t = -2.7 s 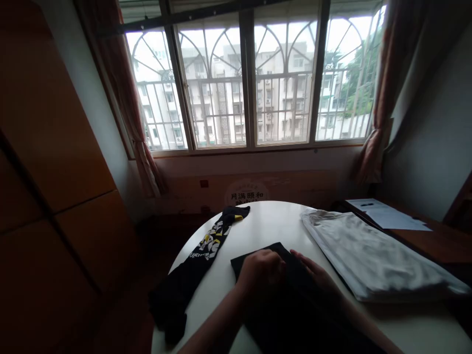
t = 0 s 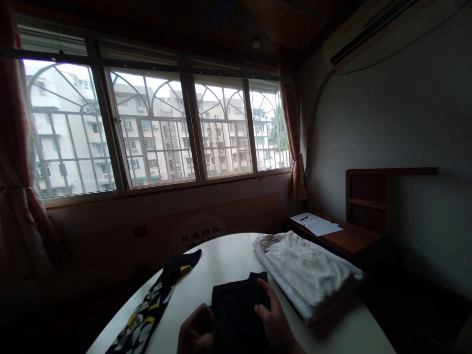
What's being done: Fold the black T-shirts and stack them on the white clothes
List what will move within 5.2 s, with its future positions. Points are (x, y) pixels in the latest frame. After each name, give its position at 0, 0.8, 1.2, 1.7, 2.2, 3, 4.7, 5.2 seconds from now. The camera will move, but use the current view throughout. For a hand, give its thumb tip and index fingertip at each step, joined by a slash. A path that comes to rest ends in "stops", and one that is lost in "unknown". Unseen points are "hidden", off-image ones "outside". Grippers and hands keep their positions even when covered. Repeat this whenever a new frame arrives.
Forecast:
black Nike T-shirt: (237, 320) (230, 323) (227, 329) (230, 341) outside outside outside outside
right hand: (258, 307)/(257, 281) (245, 328)/(242, 286) (246, 327)/(241, 285) (245, 326)/(240, 289) outside/(232, 322) (262, 294)/(256, 289) (292, 265)/(294, 265) (295, 265)/(289, 280)

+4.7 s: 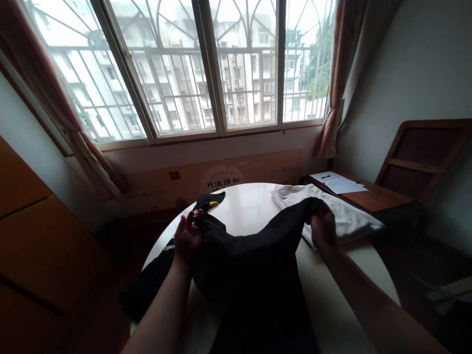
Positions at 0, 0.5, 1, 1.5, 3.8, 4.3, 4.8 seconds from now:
black Nike T-shirt: (254, 275) (257, 281) (264, 299) (266, 304) (220, 107) (236, 218) (242, 263)
left hand: (187, 214)/(196, 214) (229, 244)/(230, 237) (223, 240)/(237, 230) (242, 243)/(252, 240) unknown
right hand: (308, 206)/(309, 206) (311, 205)/(303, 216) (309, 214)/(278, 219) (267, 258)/(261, 260) unknown

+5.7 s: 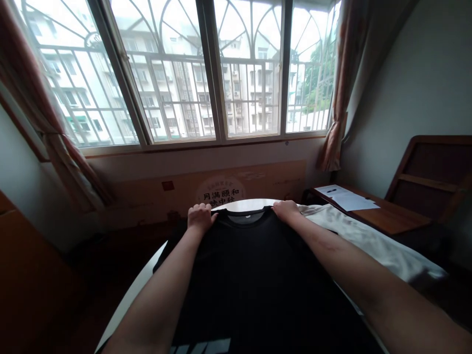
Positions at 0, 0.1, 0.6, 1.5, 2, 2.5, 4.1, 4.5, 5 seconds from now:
black Nike T-shirt: (251, 295) (254, 294) (253, 298) outside outside outside hidden (275, 329) (271, 313)
left hand: (216, 214)/(208, 212) (218, 219)/(211, 216) (236, 229)/(229, 223) outside unknown
right hand: (272, 209)/(276, 209) (272, 214)/(274, 214) (257, 230)/(258, 220) outside unknown

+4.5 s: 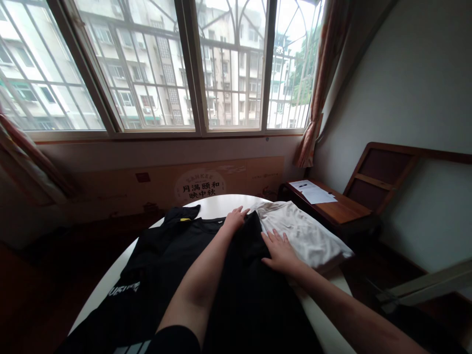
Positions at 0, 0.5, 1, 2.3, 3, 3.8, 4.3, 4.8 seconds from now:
black Nike T-shirt: (232, 305) (231, 294) (231, 294) (204, 309) (203, 310) (204, 311) (216, 304) (223, 311)
left hand: (248, 217)/(249, 209) (257, 212)/(255, 211) (256, 213)/(257, 207) (143, 248)/(140, 244) (159, 228)/(169, 219) (152, 271)/(169, 257) (193, 244)/(186, 234) (195, 250)/(190, 239)
right hand: (265, 261)/(262, 234) (268, 248)/(260, 236) (278, 249)/(273, 249) (183, 237)/(176, 236) (187, 230)/(167, 230) (234, 206)/(238, 198) (244, 228)/(233, 220) (238, 242)/(236, 231)

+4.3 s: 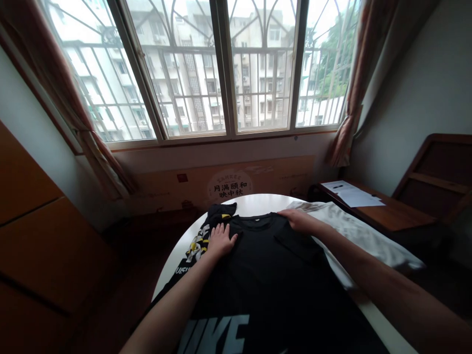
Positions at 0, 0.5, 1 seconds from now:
black Nike T-shirt: (262, 290) (268, 300) (270, 317)
left hand: (236, 234)/(228, 224) (239, 239)/(232, 229) (224, 239)/(220, 230)
right hand: (286, 222)/(274, 214) (278, 235)/(274, 225) (282, 239)/(274, 224)

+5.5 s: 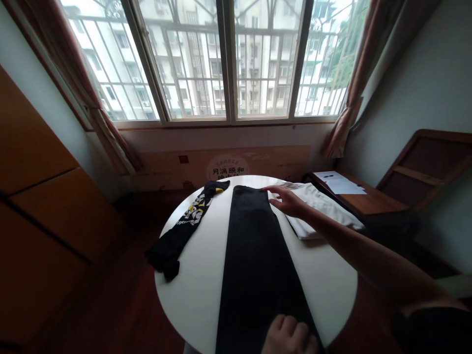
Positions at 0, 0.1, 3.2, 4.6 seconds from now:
black Nike T-shirt: (258, 265) (258, 266) (264, 297) (258, 259)
left hand: (309, 341)/(308, 345) (308, 339)/(307, 343) (212, 296)/(220, 285) (217, 303)/(232, 296)
right hand: (271, 201)/(263, 191) (281, 215)/(272, 207) (340, 332)/(337, 334) (304, 313)/(287, 303)

